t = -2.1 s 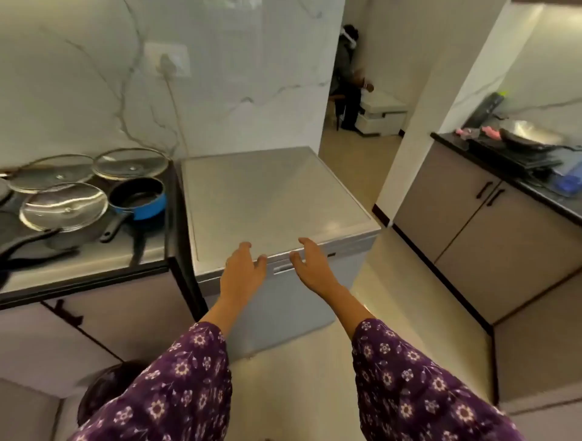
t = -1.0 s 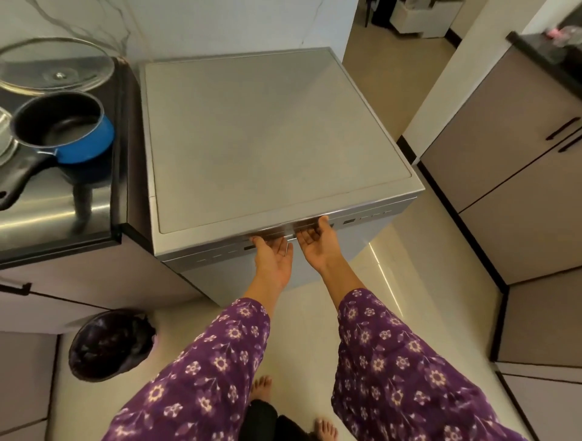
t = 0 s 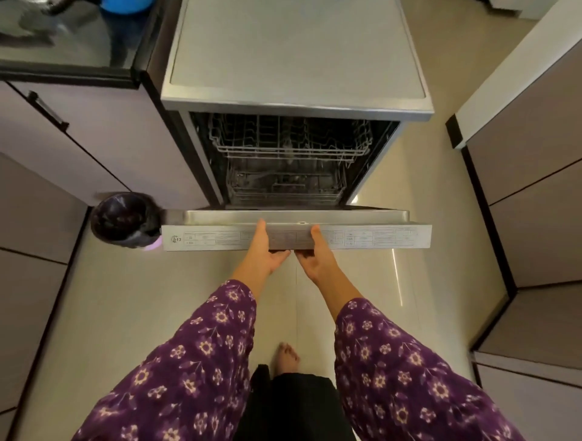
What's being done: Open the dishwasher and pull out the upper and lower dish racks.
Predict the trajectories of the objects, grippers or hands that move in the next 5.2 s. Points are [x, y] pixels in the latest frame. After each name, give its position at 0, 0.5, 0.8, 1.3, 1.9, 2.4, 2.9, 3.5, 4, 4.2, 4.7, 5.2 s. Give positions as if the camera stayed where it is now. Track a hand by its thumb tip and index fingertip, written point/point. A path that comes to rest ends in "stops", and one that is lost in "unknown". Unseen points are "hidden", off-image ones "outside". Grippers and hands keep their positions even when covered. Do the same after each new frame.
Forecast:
silver dishwasher door: [296, 221] [293, 252] [290, 269] [287, 274] [287, 273] [287, 272] [289, 284] stops
lower wire dish rack: [286, 185] [286, 185] [286, 185] [286, 185] [286, 185] [286, 185] [286, 185] [286, 185] [289, 183] [290, 183] [287, 203] [287, 241]
left hand: [269, 217]/[268, 237] [263, 279]/[260, 290] [260, 329]/[267, 339] [270, 365]/[274, 338] [274, 365]/[275, 345] [273, 366]/[274, 345] [272, 290]/[271, 278] [281, 164]/[277, 138] [277, 161]/[282, 140] [278, 163]/[282, 137] [262, 259]/[261, 236] [245, 320]/[245, 296]
right hand: [309, 226]/[309, 234] [305, 282]/[301, 288] [301, 333]/[308, 339] [297, 355]/[315, 335] [308, 366]/[310, 341] [307, 367]/[309, 340] [289, 284]/[297, 264] [295, 198]/[295, 178] [293, 202]/[293, 179] [294, 204]/[294, 187] [300, 253]/[293, 236] [306, 315]/[294, 296]

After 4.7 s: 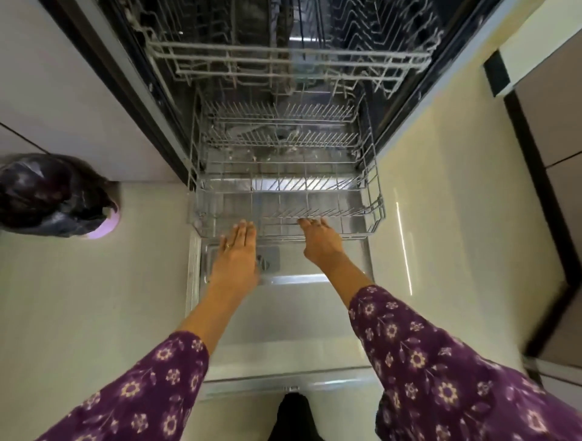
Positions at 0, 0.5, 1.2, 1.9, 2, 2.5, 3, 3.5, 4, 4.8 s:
lower wire dish rack: [286, 168] [289, 220] [290, 239] [287, 250] stops
upper wire dish rack: [286, 32] [286, 32] [286, 32] [288, 27] [288, 23] [288, 49] [292, 102] [300, 170] [304, 217] [291, 280]
left hand: [252, 256]/[248, 217] [225, 363]/[224, 321] [232, 332]/[231, 290] [250, 66]/[243, 7] [250, 81]/[243, 27] [242, 152]/[241, 98] [242, 243]/[242, 183] [240, 350]/[241, 287] [244, 429]/[244, 356] outside
right hand: [312, 241]/[301, 215] [327, 342]/[306, 312] [323, 335]/[306, 301] [345, 70]/[333, 29] [348, 72]/[332, 39] [354, 127]/[335, 104] [371, 211]/[347, 185] [387, 318]/[355, 285] [397, 393]/[366, 342] outside/[243, 369]

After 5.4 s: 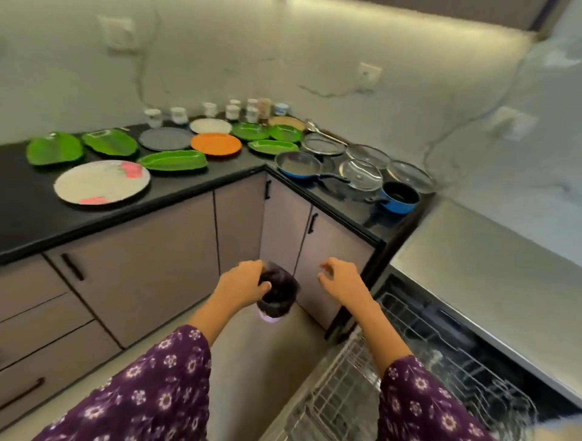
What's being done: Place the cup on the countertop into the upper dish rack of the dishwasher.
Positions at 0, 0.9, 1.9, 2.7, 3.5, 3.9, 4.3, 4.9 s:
small white patterned cup: [154, 117] [154, 117] [154, 117] [154, 111] [185, 98] [237, 128] [312, 203] [391, 308]
left hand: [270, 281]/[264, 268] [157, 149]/[155, 145] [157, 112]/[144, 107] [161, 115]/[148, 106] [193, 107]/[184, 96] [238, 137]/[241, 121] [290, 187]/[303, 172] [403, 260]/[413, 256]
right hand: [320, 273]/[322, 265] [205, 156]/[210, 153] [182, 124]/[181, 120] [181, 129]/[177, 126] [201, 107]/[192, 120] [253, 135]/[237, 136] [323, 206]/[308, 205] [405, 311]/[390, 317]

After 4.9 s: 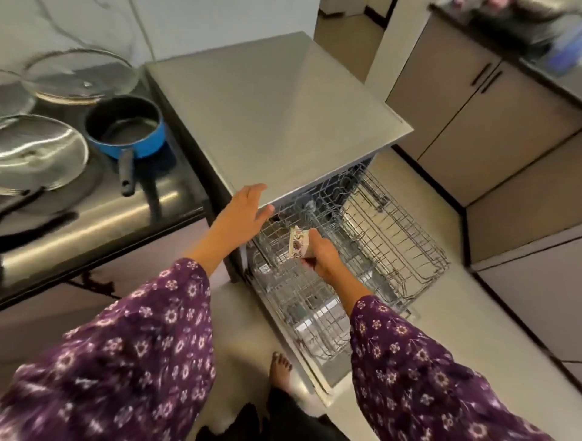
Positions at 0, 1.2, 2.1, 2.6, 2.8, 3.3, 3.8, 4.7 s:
small white patterned cup: [300, 243] hidden hidden [271, 231] stops
left hand: [270, 206]/[263, 186] [278, 192]/[284, 183] [245, 199]/[245, 182] outside outside unknown
right hand: [310, 231]/[304, 246] [268, 232]/[272, 219] [252, 234]/[250, 228] outside outside outside outside outside

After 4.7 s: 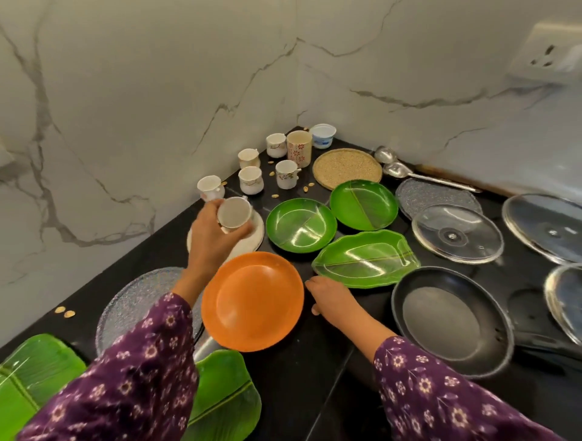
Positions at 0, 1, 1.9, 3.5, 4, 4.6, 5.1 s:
small white patterned cup: [235, 215] outside outside outside stops
left hand: [254, 224]/[229, 202] outside outside outside [369, 257]/[367, 247] [242, 207]/[226, 192] [227, 194]/[198, 179]
right hand: [316, 306]/[311, 288] outside outside unknown

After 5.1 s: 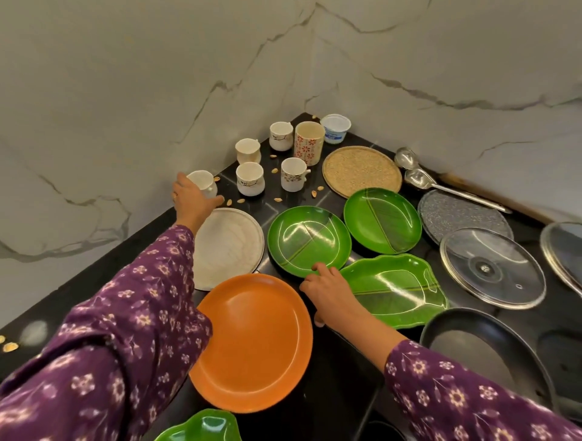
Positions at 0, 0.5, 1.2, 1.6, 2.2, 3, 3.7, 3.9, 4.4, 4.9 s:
small white patterned cup: [201, 185] [203, 187] [360, 214] outside hidden outside outside outside outside hidden
left hand: [221, 197]/[184, 175] [217, 194]/[189, 180] [373, 233]/[343, 201] outside unknown
right hand: [319, 320]/[307, 289] [319, 312]/[308, 287] [332, 315]/[321, 298] outside unknown

